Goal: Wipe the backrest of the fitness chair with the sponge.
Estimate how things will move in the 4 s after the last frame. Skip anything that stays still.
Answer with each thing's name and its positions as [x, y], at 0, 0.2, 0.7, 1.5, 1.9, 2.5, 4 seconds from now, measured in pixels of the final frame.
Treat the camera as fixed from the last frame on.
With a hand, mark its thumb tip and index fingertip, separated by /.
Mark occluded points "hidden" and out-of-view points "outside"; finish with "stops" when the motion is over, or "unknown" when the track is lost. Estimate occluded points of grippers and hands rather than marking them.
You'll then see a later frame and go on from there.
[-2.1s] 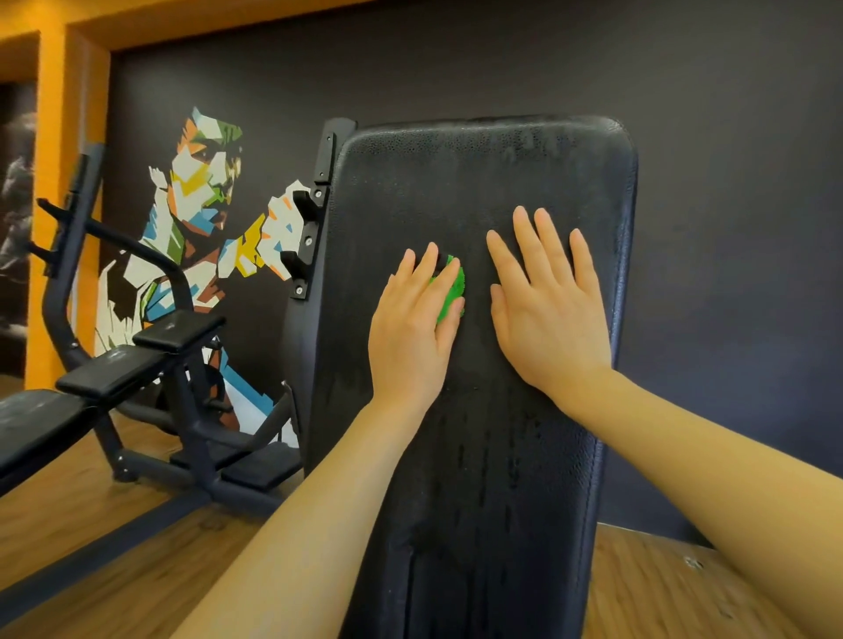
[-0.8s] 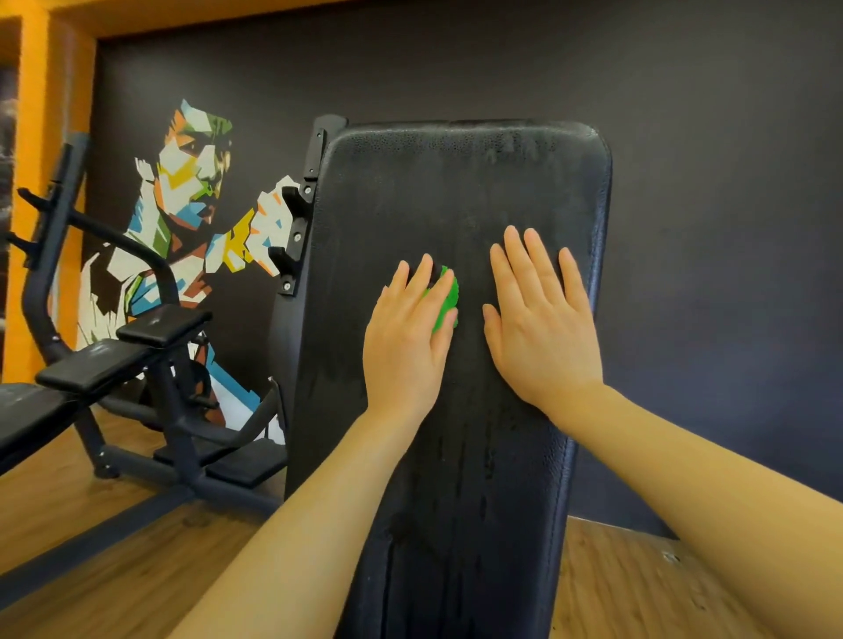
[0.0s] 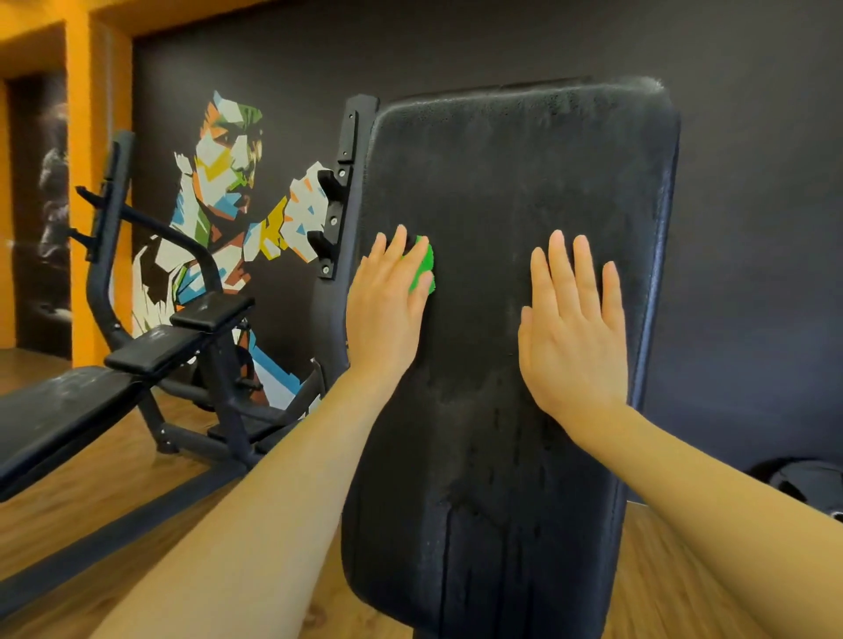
green and black sponge: [418, 266] [417, 281] [407, 347] [380, 369] [441, 307] [435, 385] [478, 258]
left hand: [420, 273]/[417, 237] [421, 293]/[415, 260] [413, 353]/[409, 318] [388, 377]/[380, 343] [443, 315]/[441, 282] [439, 390]/[435, 358] [482, 263]/[474, 225]
right hand: [534, 304]/[551, 248] [531, 303]/[550, 247] [530, 302]/[551, 247] [530, 304]/[551, 247] [531, 304]/[550, 247] [532, 303]/[551, 248] [515, 184]/[488, 158]

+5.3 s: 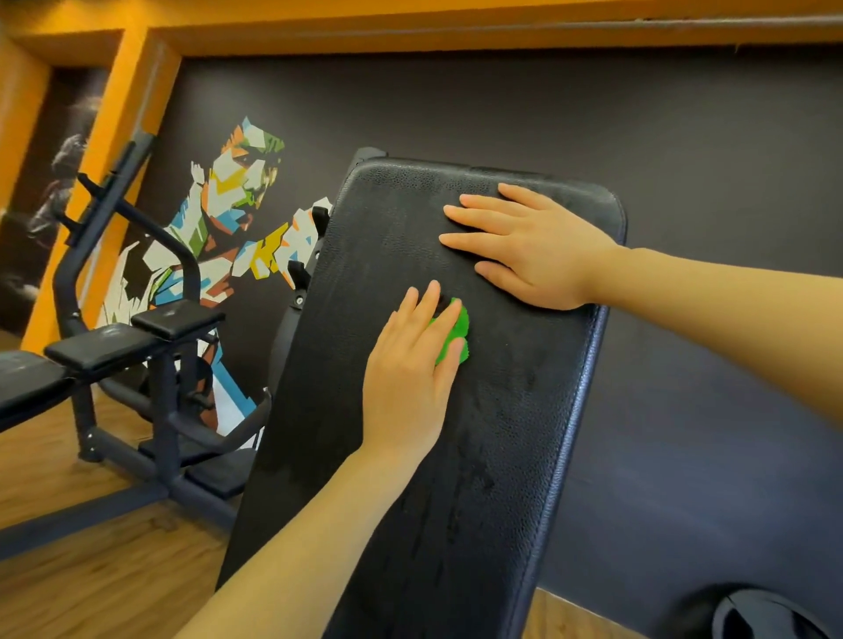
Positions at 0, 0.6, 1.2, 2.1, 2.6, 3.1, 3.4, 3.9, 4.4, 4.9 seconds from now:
green and black sponge: [450, 331] [439, 391] [471, 330] [479, 370] [487, 363] [481, 387] [505, 332] [498, 396] [551, 341] [522, 403]
left hand: [453, 338]/[451, 301] [440, 402]/[444, 362] [472, 340]/[468, 305] [477, 378]/[480, 341] [485, 364]/[487, 330] [480, 394]/[483, 358] [504, 337]/[501, 303] [496, 404]/[498, 366] [547, 344]/[547, 312] [521, 408]/[524, 374]
right hand: [475, 261]/[449, 235] [478, 262]/[448, 234] [477, 258]/[448, 234] [479, 258]/[447, 236] [489, 250]/[453, 230] stops

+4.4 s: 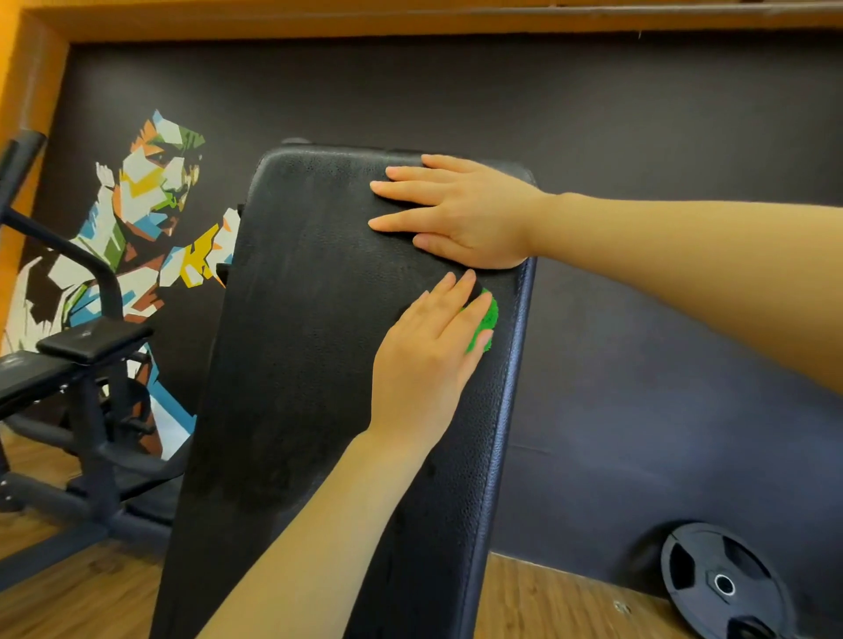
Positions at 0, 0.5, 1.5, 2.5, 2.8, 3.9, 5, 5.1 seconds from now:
green and black sponge: [479, 320] [457, 384] [501, 414] [471, 477] [429, 474] [436, 470] [347, 450] [344, 445]
left hand: [476, 324]/[474, 292] [456, 389]/[457, 356] [498, 433]/[504, 393] [462, 485]/[478, 452] [413, 480]/[431, 446] [423, 473]/[438, 442] [343, 461]/[355, 420] [335, 458]/[345, 420]
right hand: [412, 234]/[375, 216] [412, 237]/[375, 217] [409, 238]/[371, 219] [392, 347]/[356, 323] stops

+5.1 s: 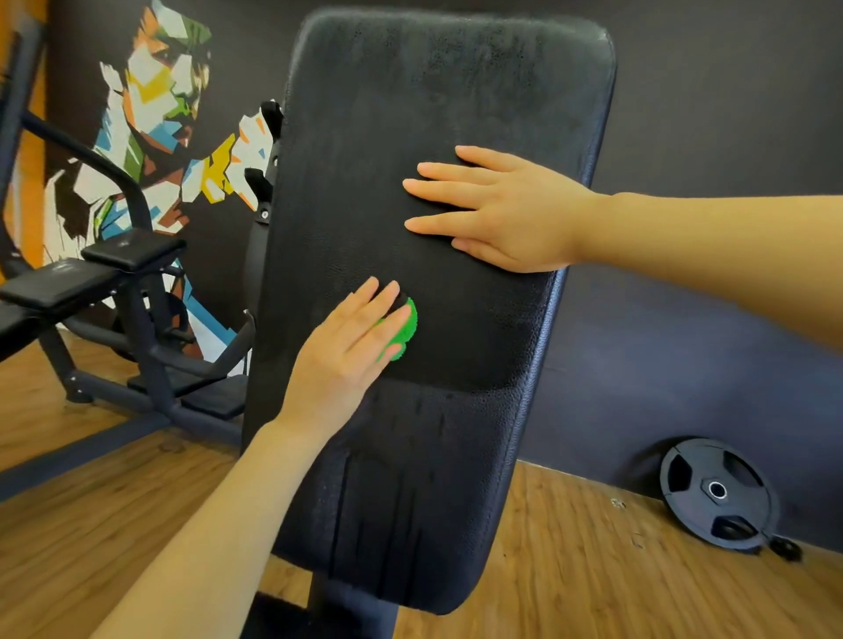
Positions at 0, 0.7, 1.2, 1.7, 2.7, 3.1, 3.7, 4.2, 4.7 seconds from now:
green and black sponge: [398, 324] [525, 420] [399, 385] [534, 429] [295, 319] [333, 293] [321, 383] [342, 301] [320, 364]
left hand: [391, 335]/[398, 302] [511, 423]/[531, 400] [390, 398]/[401, 362] [519, 432]/[538, 407] [296, 323]/[292, 289] [333, 306]/[331, 269] [319, 393]/[319, 354] [338, 316]/[339, 279] [320, 375]/[318, 334]
right hand: [452, 233]/[415, 209] [424, 295]/[393, 270] [424, 300]/[391, 269] [424, 297]/[391, 269] [413, 322]/[396, 277] [396, 325]/[396, 275] [398, 326]/[397, 275] [397, 328]/[396, 275] [388, 336]/[399, 278]

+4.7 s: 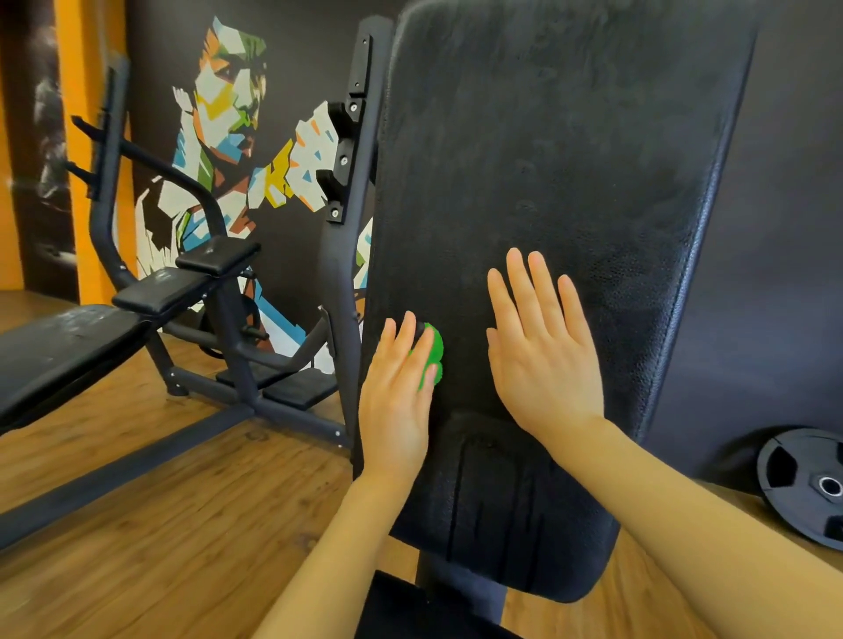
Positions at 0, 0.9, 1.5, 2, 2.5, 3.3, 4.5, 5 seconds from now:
green and black sponge: [428, 353] [384, 396] [381, 405] [456, 420] [420, 408] [445, 431] [381, 426] [478, 471]
left hand: [428, 364]/[424, 325] [387, 404]/[371, 370] [378, 405]/[358, 380] [461, 420]/[429, 392] [426, 399]/[391, 382] [443, 425]/[407, 402] [383, 423]/[355, 408] [484, 469]/[442, 442]
right hand: [498, 323]/[508, 264] [496, 324]/[506, 268] [503, 329]/[471, 286] [492, 341]/[468, 289] [493, 343]/[463, 289] [495, 348]/[464, 289] stops

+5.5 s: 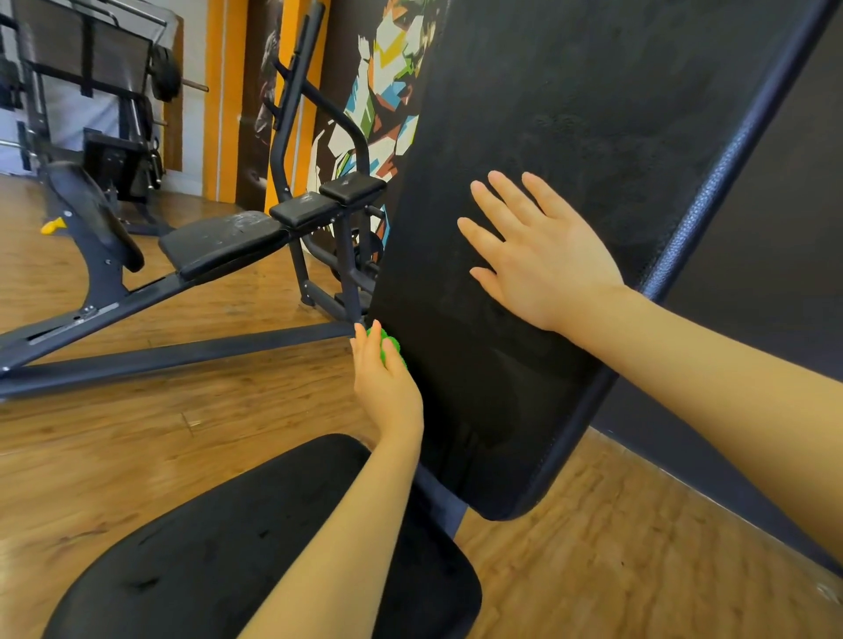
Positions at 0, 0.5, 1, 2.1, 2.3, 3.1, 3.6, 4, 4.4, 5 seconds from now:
green and black sponge: [387, 347] [434, 404] [368, 353] [374, 390] [393, 408] [505, 362] [467, 413] [518, 357] [513, 374] [533, 389]
left hand: [381, 344]/[372, 321] [433, 399]/[416, 367] [360, 348]/[352, 331] [362, 384]/[350, 367] [382, 404]/[366, 384] [529, 366]/[490, 313] [476, 420]/[448, 373] [527, 361]/[500, 314] [520, 386]/[500, 336] [541, 396]/[520, 342]
right hand: [470, 261]/[462, 203] [468, 261]/[460, 200] [470, 262]/[460, 203] [464, 266]/[460, 202] [467, 259]/[461, 201] [485, 249]/[463, 203] [488, 252]/[464, 204] [497, 246]/[466, 207] [509, 248]/[473, 212] [515, 251]/[476, 214]

